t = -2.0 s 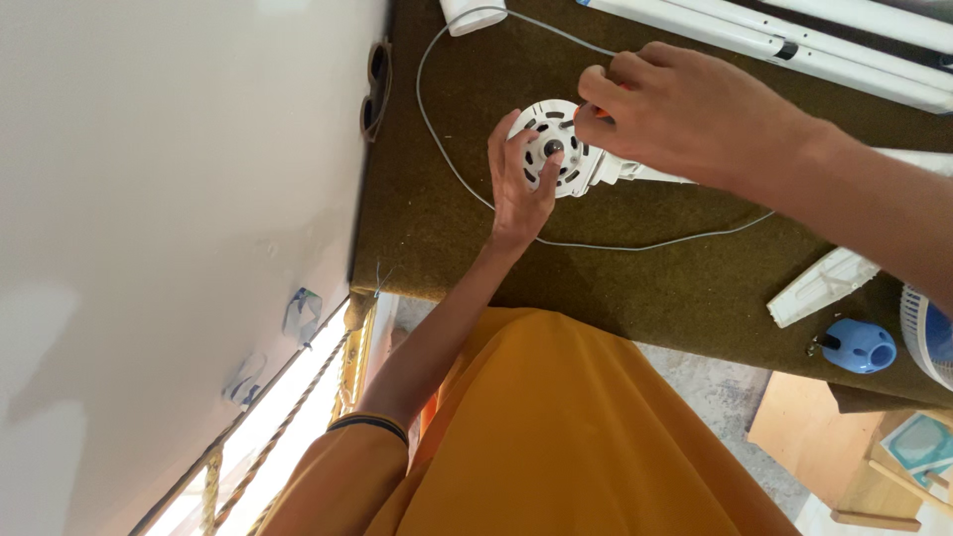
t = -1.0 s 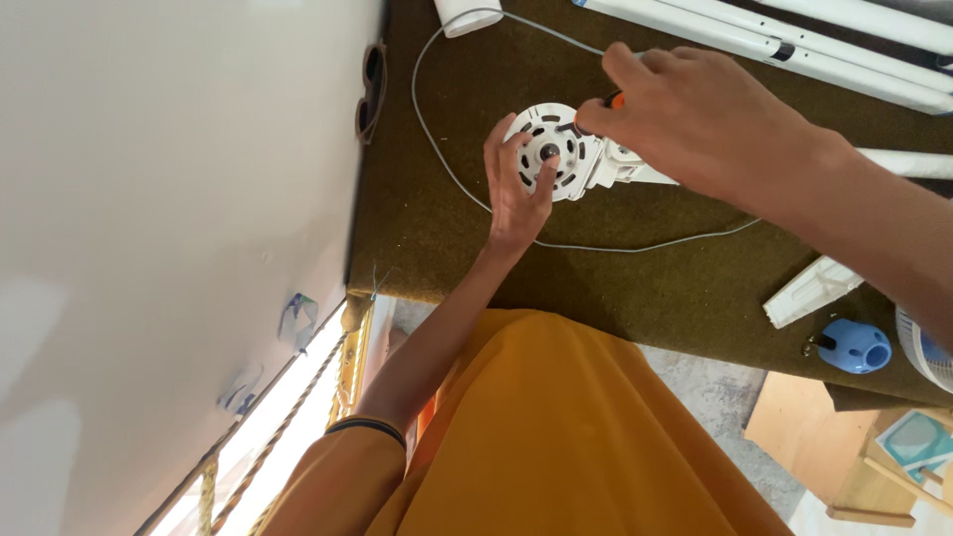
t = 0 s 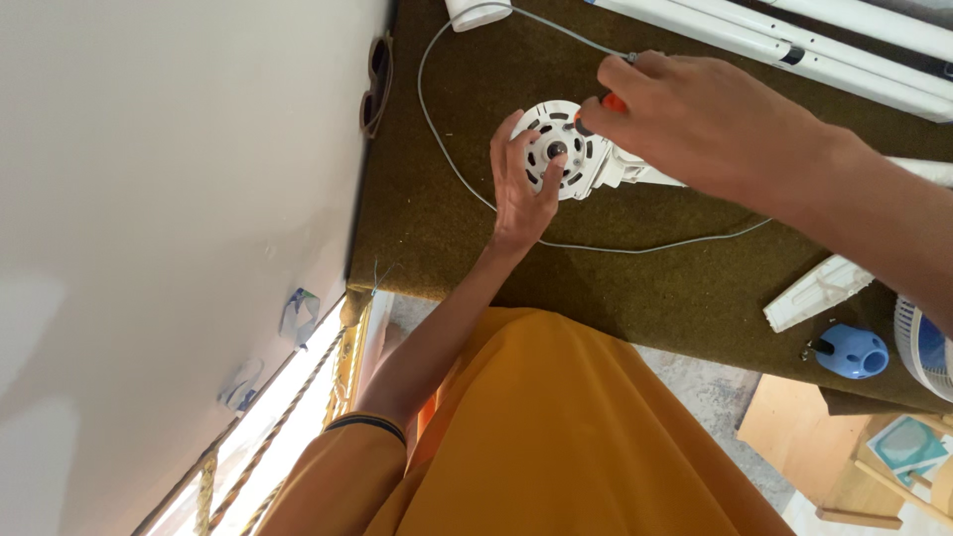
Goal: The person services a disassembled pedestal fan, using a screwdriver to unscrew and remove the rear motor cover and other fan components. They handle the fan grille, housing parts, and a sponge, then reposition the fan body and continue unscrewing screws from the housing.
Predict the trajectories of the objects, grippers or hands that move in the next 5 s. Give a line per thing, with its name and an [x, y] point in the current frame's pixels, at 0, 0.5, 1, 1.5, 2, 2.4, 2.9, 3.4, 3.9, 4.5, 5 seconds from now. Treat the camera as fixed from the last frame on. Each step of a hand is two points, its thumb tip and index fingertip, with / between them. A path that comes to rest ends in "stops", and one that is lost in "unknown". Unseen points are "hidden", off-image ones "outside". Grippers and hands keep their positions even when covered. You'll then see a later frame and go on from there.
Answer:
orange and black screwdriver: [608, 109] [605, 113] [609, 107] [596, 109] [584, 120] [588, 123] [586, 118] [603, 113] [610, 127] [624, 118] [612, 203]
left hand: [562, 156]/[538, 132] [562, 157]/[539, 133] [562, 153]/[529, 120] [568, 153]/[531, 120] [565, 154]/[540, 127] [568, 157]/[562, 142] [564, 151]/[559, 135] [563, 143]/[560, 127] [563, 140]/[561, 119] [565, 142]/[561, 123] [556, 145]/[537, 109]
right hand: [638, 129]/[602, 106] [605, 82]/[667, 109] [644, 128]/[611, 104] [583, 108]/[648, 108] [635, 113]/[635, 101] [620, 128]/[651, 128] [594, 124]/[629, 121] [607, 120]/[626, 101] [601, 132]/[597, 130] [593, 139]/[604, 140] [602, 190]/[607, 158]

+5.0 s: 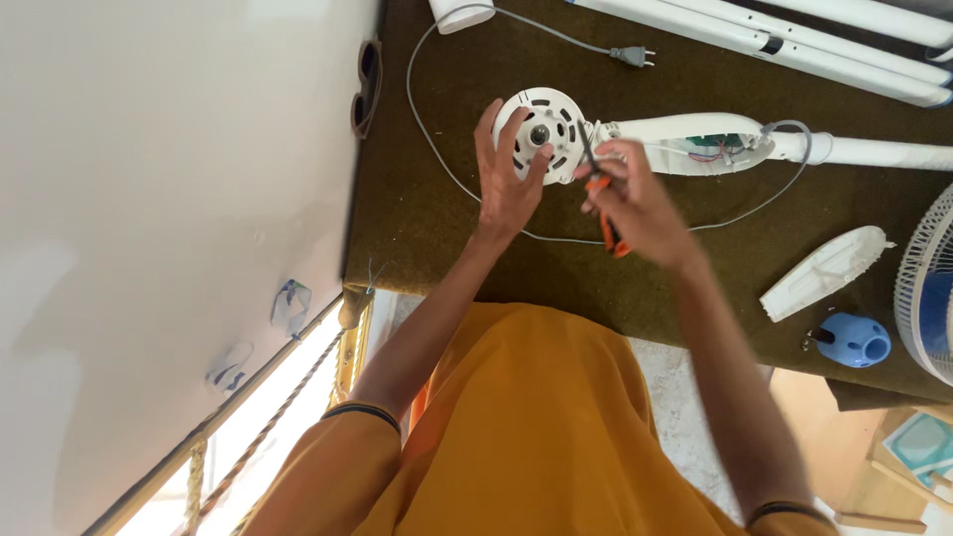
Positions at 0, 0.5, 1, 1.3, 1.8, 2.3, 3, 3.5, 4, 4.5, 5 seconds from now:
orange and black screwdriver: [603, 198] [591, 225] [610, 274] [654, 298] [734, 350] [751, 355] [742, 353] [776, 344] [790, 350] [792, 370] [779, 357]
left hand: [546, 144]/[525, 109] [510, 190]/[496, 165] [615, 244]/[614, 239] [673, 274]/[670, 264] [744, 325]/[749, 317] [741, 294]/[753, 286] [723, 295]/[738, 287] [800, 292]/[802, 290] [806, 297]/[807, 296] [817, 309]/[815, 300] [783, 311]/[786, 302]
right hand: [592, 185]/[596, 154] [588, 215]/[587, 185] [611, 271]/[612, 249] [660, 294]/[658, 274] [744, 334]/[733, 321] [769, 340]/[753, 330] [756, 338]/[741, 327] [786, 347]/[771, 324] [797, 350]/[787, 327] [811, 355]/[788, 339] [800, 347]/[776, 333]

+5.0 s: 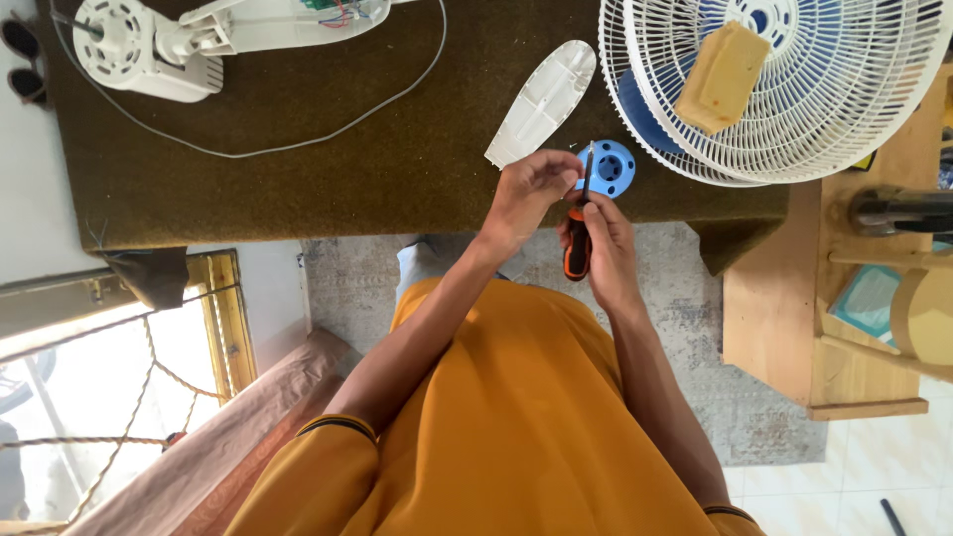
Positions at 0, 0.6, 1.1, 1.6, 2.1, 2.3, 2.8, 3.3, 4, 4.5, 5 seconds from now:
orange and black screwdriver: [578, 225] [523, 200] [402, 184] [325, 157] [308, 79] [293, 56] outside outside outside [205, 47] [211, 25]
small silver screw: [591, 144] [511, 117] [381, 94] [262, 78] [257, 66] [258, 60] [260, 46] [245, 85] [219, 80] hidden hidden
left hand: [571, 175]/[578, 167] [508, 177]/[516, 169] [396, 151]/[403, 151] [287, 106]/[304, 114] [257, 67]/[274, 70] [241, 52]/[247, 49] [241, 88]/[228, 66] [262, 111]/[256, 87] [264, 113]/[256, 86] [264, 103]/[249, 75] [234, 69]/[204, 30]
right hand: [590, 205]/[568, 201] [527, 180]/[525, 177] [400, 187]/[403, 158] [345, 156]/[339, 137] [344, 84]/[335, 74] [328, 56]/[308, 46] outside outside [223, 22]/outside [198, 77]/[198, 45] [198, 57]/[198, 27]

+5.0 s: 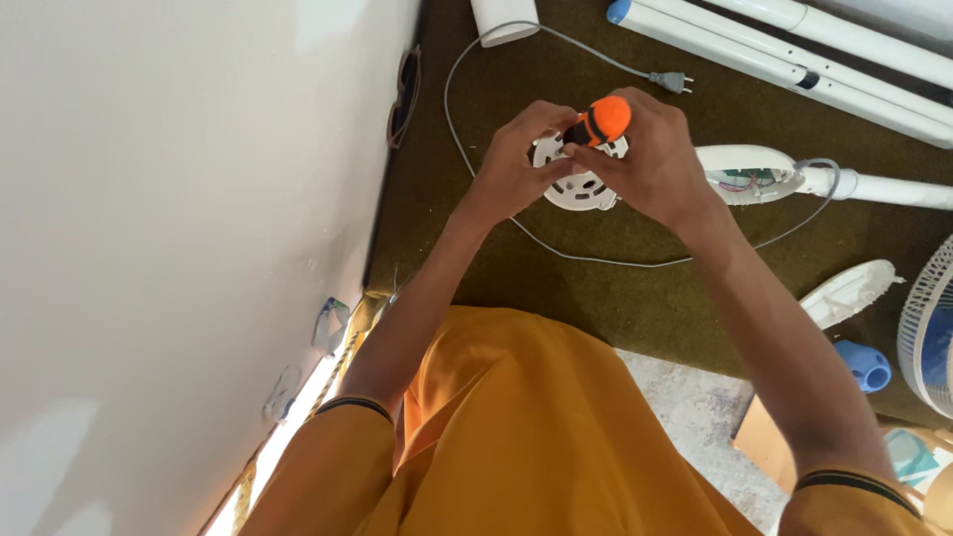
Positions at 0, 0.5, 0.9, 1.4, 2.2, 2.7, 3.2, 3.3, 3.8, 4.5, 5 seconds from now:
orange and black screwdriver: [597, 125] [589, 124] [588, 127] [579, 129] [589, 126] [584, 112] [582, 123] [582, 115] [578, 132] [598, 115] [580, 126]
left hand: [583, 162]/[577, 120] [559, 150]/[583, 126] [568, 164]/[573, 123] [567, 139]/[580, 108] [560, 140]/[581, 112] [568, 138]/[584, 111] [569, 149]/[580, 110] [571, 139]/[577, 110] [547, 151]/[559, 98] [585, 195]/[554, 109] [587, 194]/[554, 110]
right hand: [571, 150]/[590, 126] [628, 154]/[580, 120] [564, 144]/[629, 124] [593, 151]/[588, 107] [577, 150]/[608, 114] [588, 145]/[596, 76] [552, 149]/[616, 111] [549, 148]/[611, 96] [564, 162]/[582, 112] [637, 137]/[601, 108] [572, 147]/[571, 103]

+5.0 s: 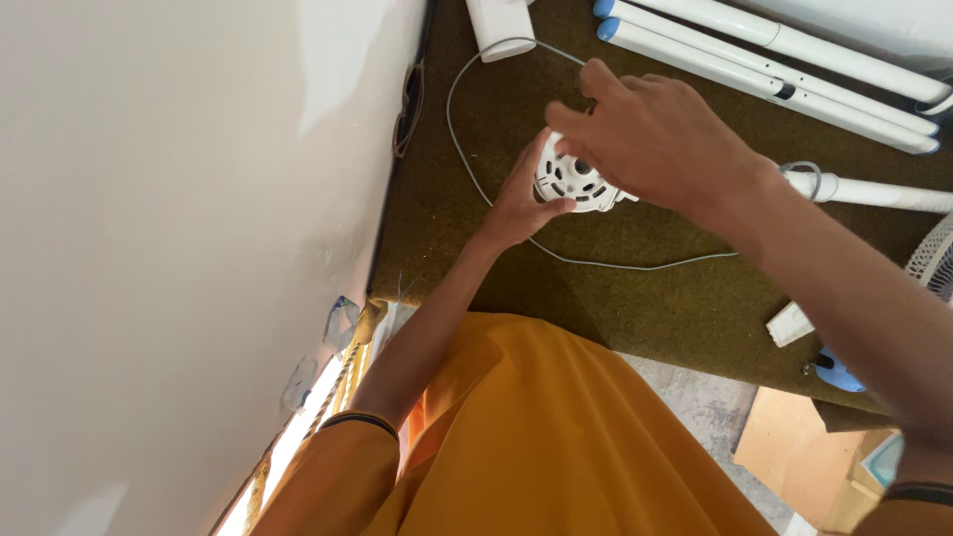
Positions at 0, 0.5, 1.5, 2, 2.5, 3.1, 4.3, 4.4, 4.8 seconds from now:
right hand: [569, 154]/[567, 113] [585, 137]/[617, 124] [602, 147]/[585, 119] [579, 133]/[616, 115] [605, 151]/[611, 129] [627, 150]/[598, 130] [575, 150]/[587, 130] [592, 167]/[583, 136] [596, 140]/[626, 129]

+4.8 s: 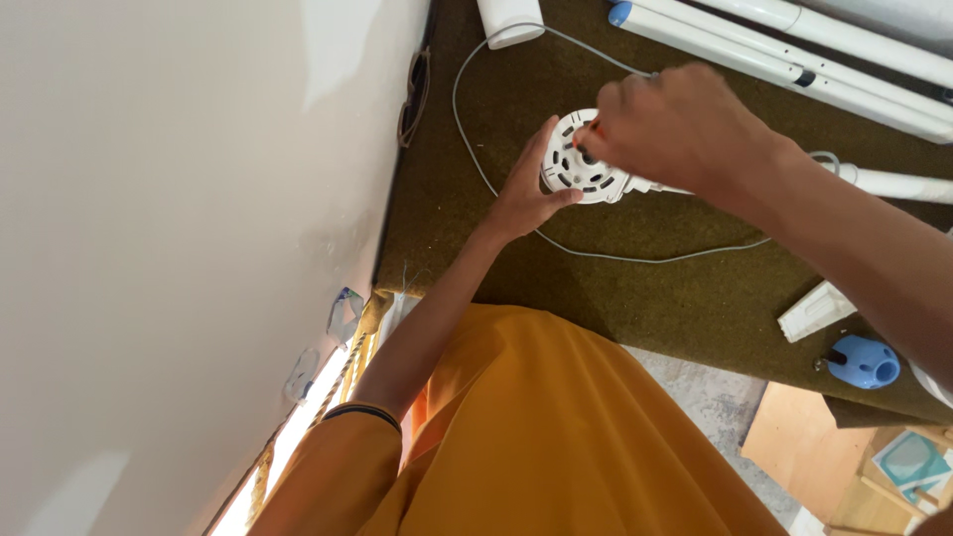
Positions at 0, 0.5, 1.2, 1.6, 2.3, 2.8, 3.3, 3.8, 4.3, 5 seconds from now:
orange and black screwdriver: [588, 136] [593, 118] [590, 117] [592, 130] [584, 130] [588, 116] [577, 134] [592, 141] [591, 119] hidden
right hand: [605, 129]/[637, 117] [641, 136]/[599, 115] [623, 140]/[597, 114] [595, 136]/[653, 127] [607, 145]/[618, 114] [619, 139]/[593, 113] [621, 128]/[610, 108] [576, 156]/[591, 122] [545, 121]/[561, 131] [602, 138]/[583, 127]

